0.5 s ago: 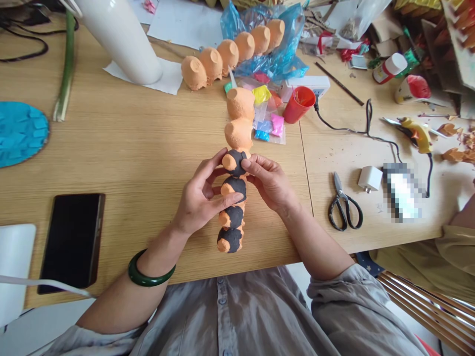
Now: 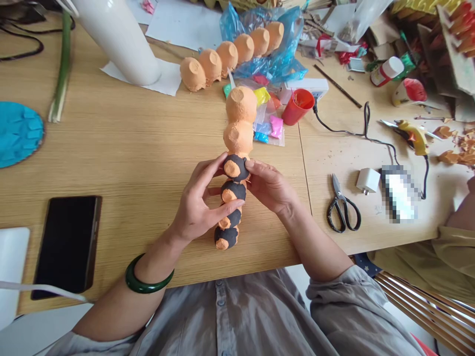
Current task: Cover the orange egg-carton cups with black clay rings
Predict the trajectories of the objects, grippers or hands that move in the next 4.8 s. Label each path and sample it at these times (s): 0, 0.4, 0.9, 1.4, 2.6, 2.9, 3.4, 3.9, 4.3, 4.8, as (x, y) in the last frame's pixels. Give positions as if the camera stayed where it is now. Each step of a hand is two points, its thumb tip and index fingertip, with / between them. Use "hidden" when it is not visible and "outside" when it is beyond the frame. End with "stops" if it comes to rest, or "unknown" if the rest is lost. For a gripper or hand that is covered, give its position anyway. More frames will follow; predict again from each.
orange egg-carton strip with black clay rings: (235, 172) (240, 175) (244, 180) (240, 176) (238, 175) (239, 174) (241, 176) (237, 174) (239, 175) (234, 180)
left hand: (242, 202)/(229, 152) (243, 206)/(236, 157) (245, 208)/(242, 158) (243, 204)/(238, 155) (242, 204)/(234, 156) (242, 203)/(234, 154) (243, 205)/(236, 158) (241, 201)/(232, 154) (244, 204)/(234, 156) (224, 170)/(224, 162)
right hand: (241, 161)/(241, 169) (243, 163)/(239, 170) (243, 157)/(241, 167) (245, 162)/(241, 165) (240, 159)/(240, 167) (244, 156)/(238, 165) (245, 154)/(240, 167) (242, 159)/(239, 169) (242, 157)/(242, 170) (236, 161)/(231, 170)

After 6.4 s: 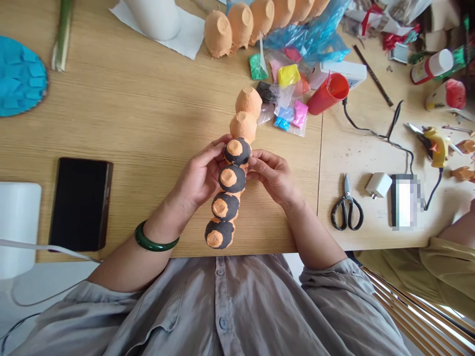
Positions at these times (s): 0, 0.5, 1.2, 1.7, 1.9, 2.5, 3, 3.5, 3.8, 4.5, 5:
orange egg-carton strip with black clay rings: (235, 166) (239, 168) (244, 168) (240, 170) (234, 157) (243, 163) (247, 171) (235, 163) (239, 167) (237, 165) (215, 145)
left hand: (230, 141)/(231, 144) (236, 144)/(239, 144) (238, 151)/(238, 147) (237, 147)/(239, 144) (224, 140)/(228, 132) (236, 144)/(234, 140) (244, 155)/(242, 145) (227, 140)/(229, 132) (230, 143)/(236, 134) (227, 142)/(235, 139) (200, 125)/(208, 120)
right hand: (247, 156)/(245, 160) (243, 156)/(251, 168) (251, 153)/(249, 163) (253, 135)/(246, 159) (251, 137)/(246, 166) (253, 148)/(252, 167) (254, 155)/(247, 161) (241, 152)/(244, 162) (240, 155)/(252, 169) (255, 132)/(243, 156) (230, 164)/(228, 167)

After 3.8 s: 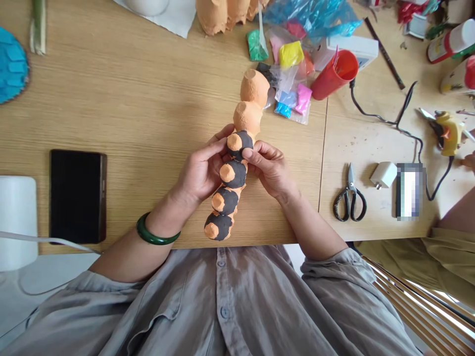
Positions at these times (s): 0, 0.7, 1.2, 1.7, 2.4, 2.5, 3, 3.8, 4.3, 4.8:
orange egg-carton strip with black clay rings: (237, 157) (236, 155) (211, 134) (220, 136) (222, 143) stops
small clear bag of black clay: (266, 74) (266, 74) (266, 74) (266, 74) (266, 74) (266, 74) (266, 76) (236, 134) (255, 122) (236, 113)
left hand: (227, 131)/(234, 122) (225, 130)/(233, 127) (195, 112)/(204, 107) (216, 126)/(211, 108) (208, 128)/(208, 112) (207, 128)/(207, 109) (209, 129)/(211, 104) (246, 130)/(239, 135) (273, 127)/(255, 129) (263, 134)/(247, 141)
right hand: (238, 144)/(251, 159) (255, 119)/(242, 145) (228, 154)/(226, 157) (241, 150)/(235, 149) (253, 143)/(250, 143) (265, 131)/(262, 131) (287, 80)/(293, 88) (238, 150)/(239, 148) (257, 131)/(254, 125) (259, 135)/(253, 140)

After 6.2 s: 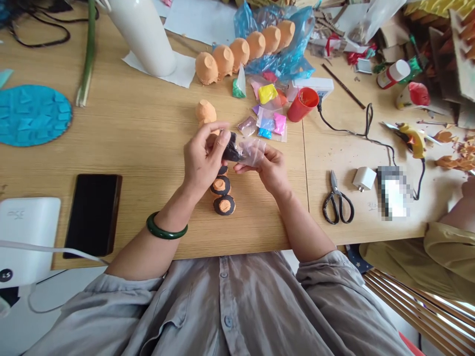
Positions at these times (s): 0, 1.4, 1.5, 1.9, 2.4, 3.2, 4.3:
small clear bag of black clay: (240, 149) (227, 161) (228, 160) (227, 154) (226, 155) (218, 150) (215, 148)
left hand: (228, 131)/(228, 126) (221, 132)/(228, 133) (221, 131)/(227, 132) (209, 134)/(215, 128) (212, 132)/(218, 130) (199, 118)/(204, 123) (195, 120)/(202, 121)
right hand: (250, 144)/(241, 148) (220, 175)/(221, 171) (221, 175)/(221, 171) (225, 166)/(225, 163) (226, 166)/(224, 165) (236, 157)/(232, 158) (243, 147)/(242, 143)

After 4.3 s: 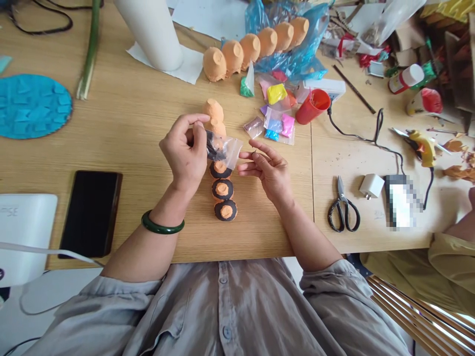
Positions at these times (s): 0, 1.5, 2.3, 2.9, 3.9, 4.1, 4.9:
small clear bag of black clay: (220, 149) (233, 158) (234, 159) (231, 156) (234, 151) (254, 133) (256, 111)
left hand: (202, 119)/(208, 120) (218, 129)/(225, 126) (219, 131)/(227, 130) (212, 129)/(222, 127) (217, 129)/(222, 121) (208, 130)/(203, 111) (215, 144)/(224, 136)
right hand: (251, 149)/(249, 144) (238, 157)/(244, 173) (243, 156)/(246, 173) (242, 157)/(250, 177) (246, 150)/(257, 171) (258, 129)/(265, 152) (262, 142)/(255, 130)

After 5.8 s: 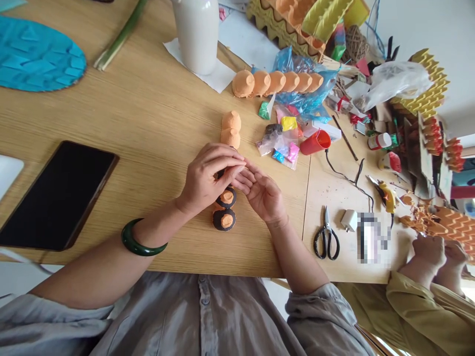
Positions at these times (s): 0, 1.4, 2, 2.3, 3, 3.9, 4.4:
left hand: (242, 164)/(245, 166) (250, 176)/(253, 176) (246, 174)/(255, 175) (249, 175)/(253, 174) (251, 177)/(251, 175) (229, 155)/(232, 150) (238, 160)/(242, 156)
right hand: (253, 172)/(242, 164) (254, 174)/(245, 188) (253, 173)/(247, 182) (255, 173)/(248, 181) (253, 174)/(247, 183) (258, 167)/(250, 173) (259, 172)/(253, 176)

